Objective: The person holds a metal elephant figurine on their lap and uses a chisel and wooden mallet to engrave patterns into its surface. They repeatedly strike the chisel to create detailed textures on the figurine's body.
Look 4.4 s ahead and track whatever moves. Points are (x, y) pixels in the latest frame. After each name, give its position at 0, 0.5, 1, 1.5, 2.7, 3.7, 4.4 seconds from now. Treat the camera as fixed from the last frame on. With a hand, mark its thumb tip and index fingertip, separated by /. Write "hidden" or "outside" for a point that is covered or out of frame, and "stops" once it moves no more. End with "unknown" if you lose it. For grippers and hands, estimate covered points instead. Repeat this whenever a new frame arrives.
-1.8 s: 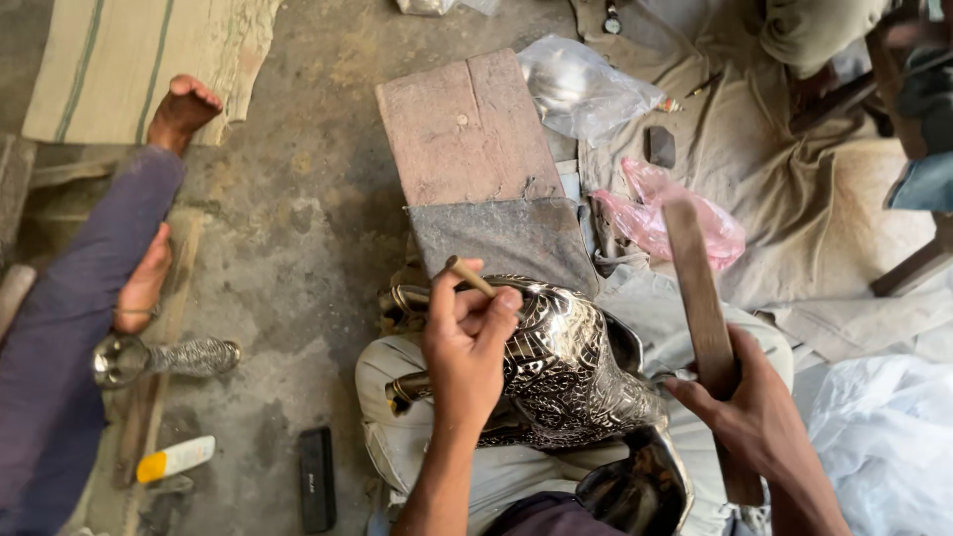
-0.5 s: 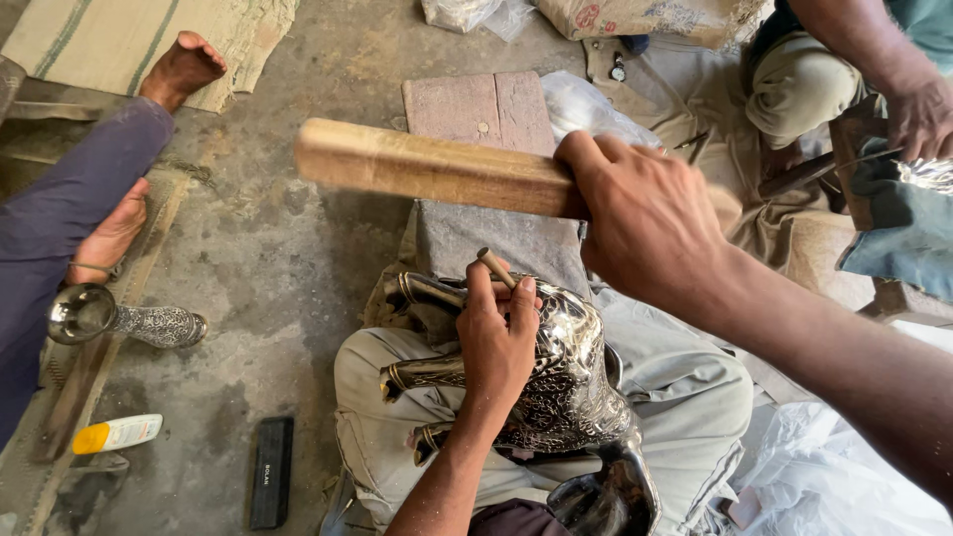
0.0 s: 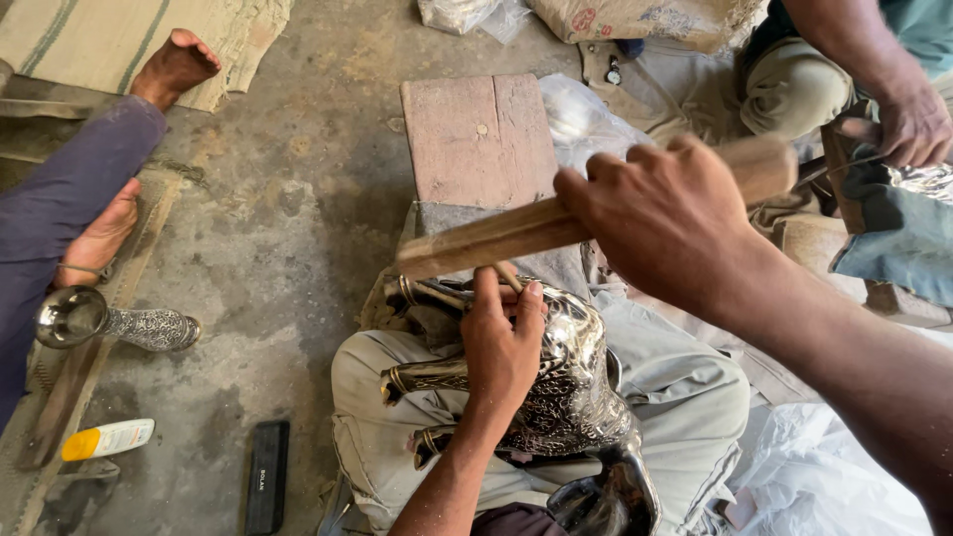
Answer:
flat wooden mallet stick: (596, 211) (608, 212) (623, 215) (583, 205) (663, 263) (600, 190) (611, 208)
right hand: (602, 215)/(595, 195) (612, 204)/(613, 190) (619, 214)/(626, 194) (645, 193)/(622, 176) (718, 268)/(698, 239) (596, 190)/(596, 168) (631, 185)/(624, 185)

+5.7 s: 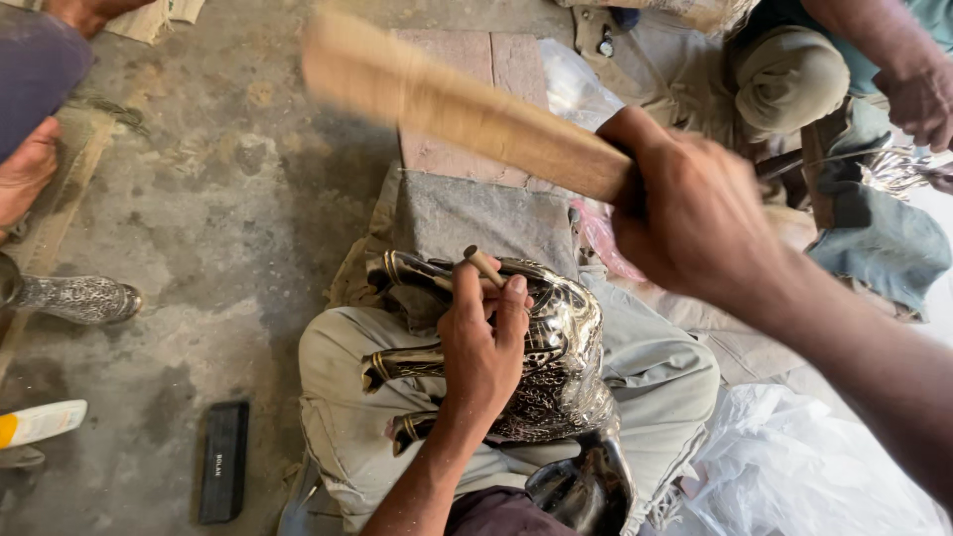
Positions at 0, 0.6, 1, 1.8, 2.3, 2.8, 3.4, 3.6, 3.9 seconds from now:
flat wooden mallet stick: (551, 146) (598, 202) (587, 205) (588, 187) (541, 188) (535, 191) (537, 186) (525, 193) (618, 217)
left hand: (517, 279)/(503, 276) (507, 278)/(499, 273) (520, 279)/(511, 277) (526, 281)/(515, 282) (523, 288)/(514, 294) (520, 292)/(511, 292) stops
right hand: (638, 183)/(618, 153) (649, 187)/(619, 173) (630, 183)/(616, 180) (590, 168)/(586, 165) (590, 161)/(567, 159) (622, 188)/(598, 173) (615, 185)/(588, 172) (596, 177)/(571, 165) (672, 210)/(664, 191)

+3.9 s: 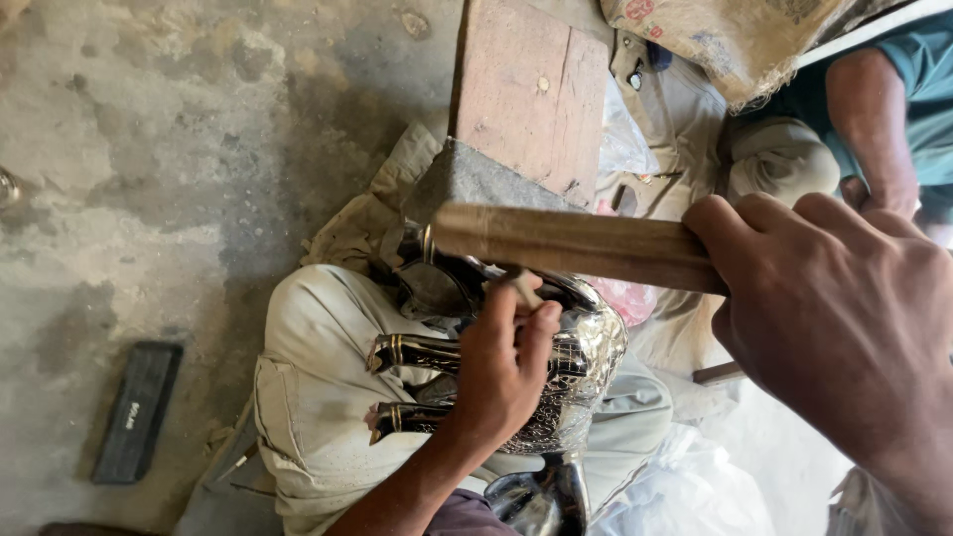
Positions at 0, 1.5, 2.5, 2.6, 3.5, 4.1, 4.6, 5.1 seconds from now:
flat wooden mallet stick: (677, 255) (650, 404) (798, 381) (785, 381) (740, 385) (755, 285) (720, 242) (736, 263)
small engraving chisel: (532, 298) (400, 396) (616, 369) (616, 362) (568, 290) (638, 290) stops
left hand: (550, 305)/(544, 293) (425, 398)/(395, 371) (628, 381)/(630, 354) (625, 379)/(628, 351) (585, 303)/(567, 275) (659, 296)/(641, 276) stops
right hand: (740, 265)/(735, 243) (615, 422)/(622, 423) (790, 400)/(805, 376) (784, 385)/(790, 360) (727, 412)/(755, 409) (774, 330)/(796, 283) (761, 278)/(757, 260) (768, 264)/(755, 248)

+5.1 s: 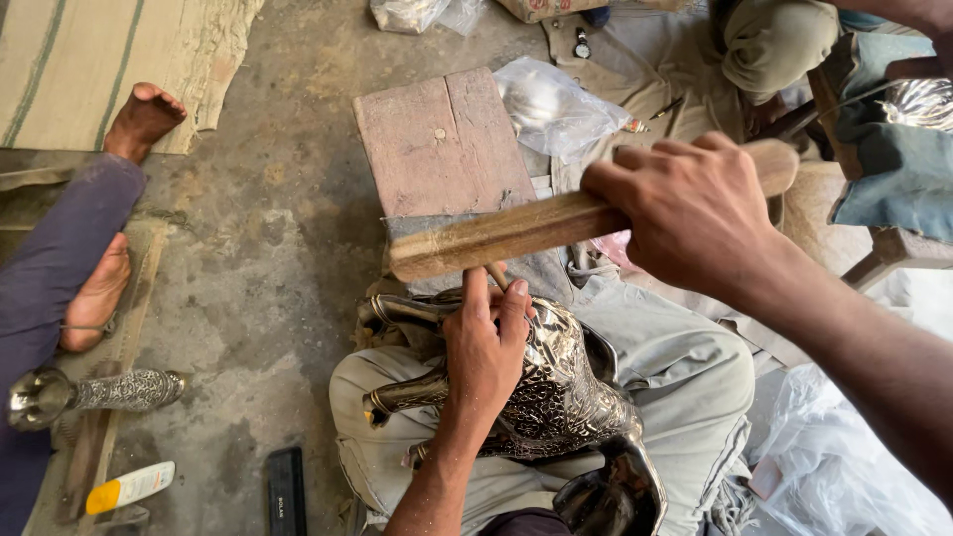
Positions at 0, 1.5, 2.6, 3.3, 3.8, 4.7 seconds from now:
flat wooden mallet stick: (593, 213) (543, 193) (576, 219) (536, 156) (535, 186) (550, 223)
left hand: (520, 280)/(507, 271) (516, 279)/(504, 269) (518, 283)/(506, 268) (521, 289)/(510, 273) (522, 288)/(511, 278) (513, 292)/(502, 294)
right hand: (624, 197)/(602, 190) (617, 203)/(602, 197) (632, 194)/(611, 200) (630, 194)/(603, 169) (635, 202)/(616, 192) (600, 208)/(578, 198)

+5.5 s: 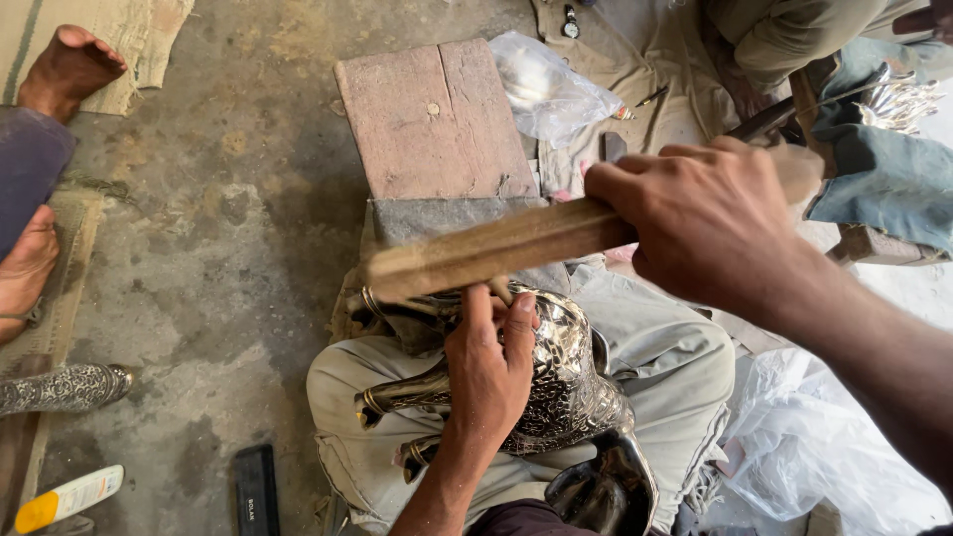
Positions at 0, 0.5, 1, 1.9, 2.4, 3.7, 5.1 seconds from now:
flat wooden mallet stick: (596, 225) (555, 202) (600, 216) (504, 203) (607, 228) (695, 257) (710, 400)
small engraving chisel: (508, 298) (503, 294) (503, 295) (497, 297) (493, 304) (531, 316) (351, 452)
left hand: (528, 297)/(513, 287) (523, 294)/(512, 282) (521, 299)/(510, 286) (517, 299)/(506, 279) (505, 306)/(498, 287) (543, 305)/(529, 298) (360, 443)/(345, 435)
right hand: (625, 193)/(613, 202) (652, 210)/(620, 197) (604, 193)/(606, 187) (617, 211)/(599, 191) (693, 241)/(677, 210) (698, 236)/(709, 225) (685, 438)/(702, 436)

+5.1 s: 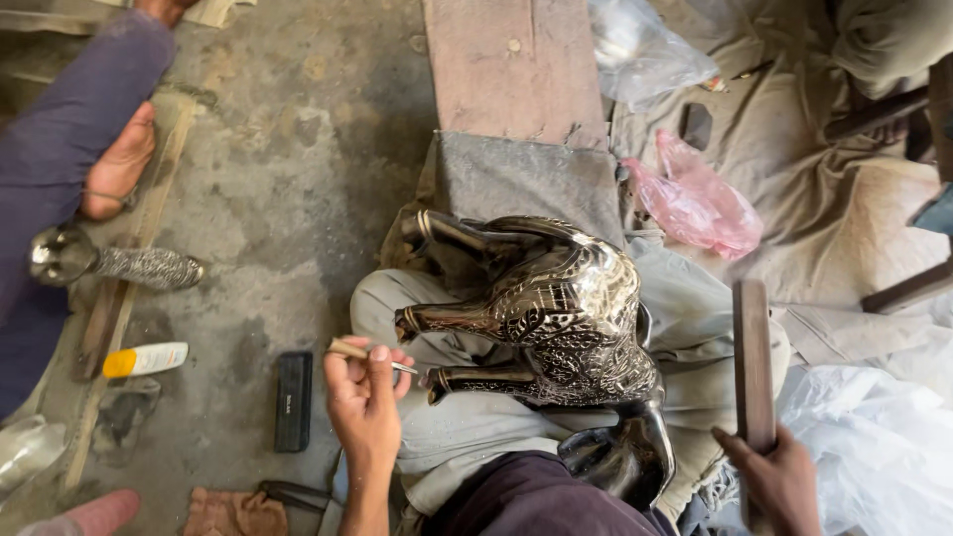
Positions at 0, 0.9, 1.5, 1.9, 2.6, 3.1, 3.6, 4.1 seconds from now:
flat wooden mallet stick: (755, 399) (723, 403) (709, 402) (707, 409) (745, 381) (758, 312) (706, 323) (674, 327)
small engraving chisel: (372, 356) (425, 391) (487, 369) (468, 364) (570, 309) (615, 304) (616, 296) hidden
left hand: (381, 349)/(370, 340) (442, 390)/(435, 382) (521, 379)/(488, 351) (499, 371)/(471, 347) (584, 320)/(579, 283) (618, 317)/(632, 289) (619, 312)/(631, 286) (605, 308)/(620, 284)
right hand: (716, 432)/(738, 436) (687, 421)/(691, 436) (677, 420)/(684, 436) (662, 437)/(667, 433) (701, 424)/(729, 409) (716, 408)/(782, 363) (730, 393)/(763, 345) (728, 386)/(761, 349)

